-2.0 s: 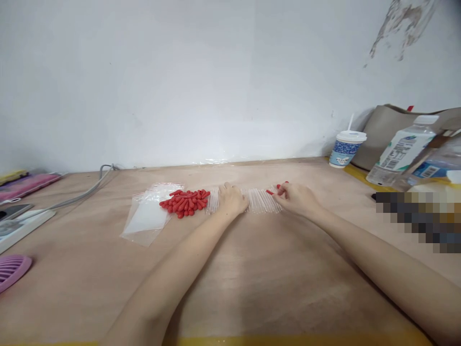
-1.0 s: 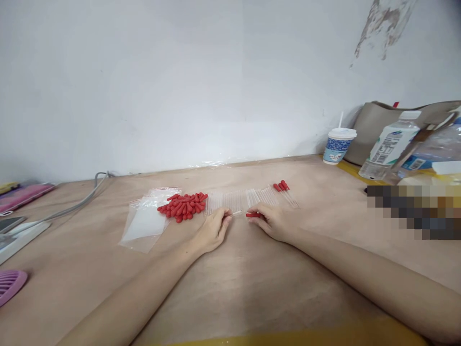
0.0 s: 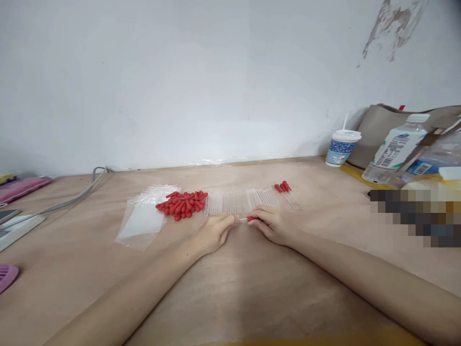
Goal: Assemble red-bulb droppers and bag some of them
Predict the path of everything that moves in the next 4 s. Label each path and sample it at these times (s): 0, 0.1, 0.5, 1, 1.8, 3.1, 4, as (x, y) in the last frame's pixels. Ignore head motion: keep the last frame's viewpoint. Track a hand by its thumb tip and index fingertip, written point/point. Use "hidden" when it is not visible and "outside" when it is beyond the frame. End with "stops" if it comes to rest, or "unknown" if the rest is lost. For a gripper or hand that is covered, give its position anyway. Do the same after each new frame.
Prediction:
red rubber bulb: (252, 219) (252, 219) (252, 223) (257, 215) (253, 219) (282, 178) hidden
clear glass dropper tube: (241, 220) (241, 220) (241, 223) (240, 218) (238, 220) (292, 188) hidden
left hand: (233, 224)/(237, 229) (232, 224)/(238, 228) (232, 224)/(242, 227) (232, 221)/(235, 220) (231, 222)/(235, 221) stops
right hand: (252, 220)/(246, 221) (252, 221)/(247, 221) (250, 225)/(244, 223) (256, 217)/(251, 216) (249, 223)/(247, 222) (277, 180)/(279, 178) (274, 193)/(279, 193)

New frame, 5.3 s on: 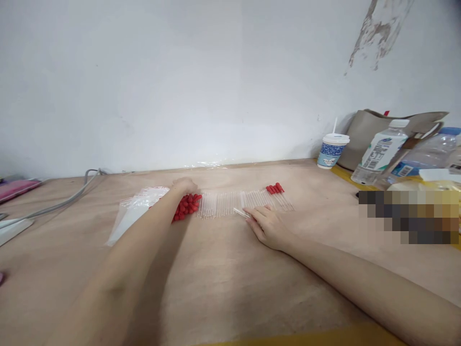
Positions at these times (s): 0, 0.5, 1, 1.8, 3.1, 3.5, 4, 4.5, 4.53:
red rubber bulb: hidden (219, 218) (223, 218) (225, 228) (223, 232) (224, 231) (271, 172) (279, 187) (278, 187)
clear glass dropper tube: (242, 212) (244, 214) (238, 217) (240, 225) (238, 230) (239, 230) (282, 183) (287, 197) (287, 197)
left hand: (203, 183)/(197, 184) (225, 222)/(224, 218) (227, 222)/(224, 217) (231, 230)/(235, 232) (232, 235)/(234, 236) (232, 232)/(235, 233) (228, 228)/(230, 222) stops
right hand: (249, 219)/(242, 213) (250, 218)/(247, 217) (246, 221)/(241, 221) (246, 227)/(241, 232) (242, 230)/(245, 237) (240, 231)/(244, 240) (279, 185)/(280, 189) (281, 193)/(287, 201) (281, 194)/(287, 201)

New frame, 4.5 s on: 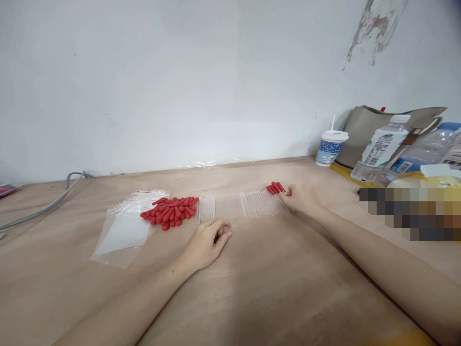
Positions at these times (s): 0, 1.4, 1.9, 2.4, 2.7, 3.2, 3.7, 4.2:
red rubber bulb: hidden hidden (189, 186) (219, 225) (219, 225) (220, 229) (225, 234) (224, 228)
clear glass dropper tube: hidden (239, 215) (241, 215) (240, 221) (237, 225) (237, 227) (238, 230) (236, 226)
left hand: (228, 232)/(231, 228) (196, 199)/(201, 193) (198, 190)/(196, 191) (225, 229)/(221, 225) (224, 228)/(221, 220) (227, 232)/(231, 228) (228, 237)/(232, 237) (226, 231)/(230, 224)
right hand: (282, 193)/(288, 200) (252, 221)/(242, 218) (253, 221)/(242, 218) (250, 223)/(247, 223) (246, 226)/(243, 227) (245, 229)/(241, 231) (244, 229)/(241, 233) (245, 227)/(239, 225)

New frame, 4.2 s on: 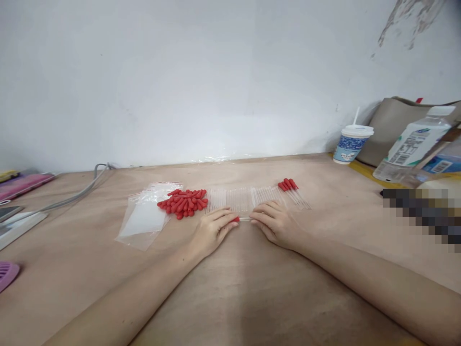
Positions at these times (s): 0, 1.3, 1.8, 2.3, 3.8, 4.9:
red rubber bulb: (235, 220) (259, 186) (292, 183) (292, 183) hidden hidden
clear glass dropper tube: (246, 219) (272, 194) (300, 193) (300, 194) hidden hidden
clear glass dropper tube: hidden hidden hidden hidden (275, 198) (247, 211)
left hand: (237, 223)/(241, 217) (234, 227)/(237, 217) (235, 227)/(238, 228) (236, 228)/(239, 228) (228, 219)/(227, 219) (223, 211)/(226, 209)
right hand: (255, 221)/(249, 219) (271, 195)/(272, 201) (285, 186)/(293, 195) (284, 189)/(294, 195) (274, 189)/(276, 190) (258, 214)/(249, 212)

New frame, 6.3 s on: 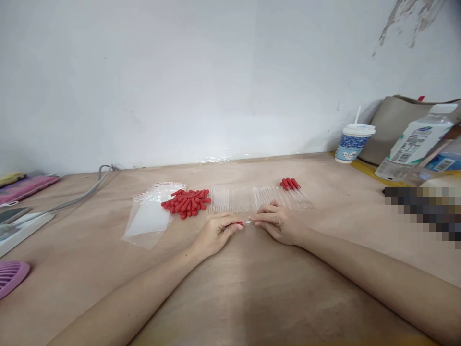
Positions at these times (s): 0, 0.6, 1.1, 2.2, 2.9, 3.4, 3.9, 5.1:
red rubber bulb: (237, 223) (234, 219) (234, 222) (235, 221) (290, 175) (293, 182) stops
clear glass dropper tube: (250, 221) (250, 219) (249, 220) (249, 221) (300, 185) (302, 192) hidden (305, 195)
clear glass dropper tube: hidden hidden hidden hidden hidden hidden (281, 199) (250, 209)
left hand: (242, 225)/(246, 225) (242, 224)/(244, 220) (242, 225)/(243, 224) (242, 225)/(244, 223) (236, 224)/(237, 206) (236, 224)/(238, 209) (237, 224)/(239, 211) (191, 194)/(193, 194)
right hand: (258, 222)/(249, 222) (257, 221)/(251, 221) (258, 221)/(251, 222) (250, 222)/(253, 229) (295, 185)/(303, 192) (289, 189)/(298, 196) (284, 196)/(288, 202) (260, 212)/(255, 212)

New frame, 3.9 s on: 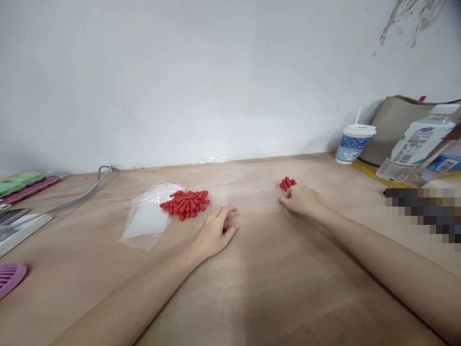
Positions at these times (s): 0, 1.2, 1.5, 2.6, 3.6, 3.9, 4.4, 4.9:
red rubber bulb: hidden (183, 198) (182, 193) (231, 215) (233, 219) (234, 222) stops
clear glass dropper tube: (281, 200) (249, 210) (249, 211) (247, 213) (249, 215) (250, 218) (249, 222) (248, 223)
left hand: (236, 226)/(238, 213) (190, 195)/(192, 195) (189, 191)/(189, 191) (237, 219)/(234, 213) (240, 221)/(242, 218) (241, 224)/(244, 221) (241, 226)/(245, 223) (241, 227)/(246, 224)
right hand: (284, 197)/(288, 204) (260, 214)/(254, 214) (259, 214)/(255, 215) (257, 217)/(249, 214) (258, 217)/(252, 217) (259, 217)/(256, 221) (254, 220)/(254, 226) (250, 222)/(254, 230)

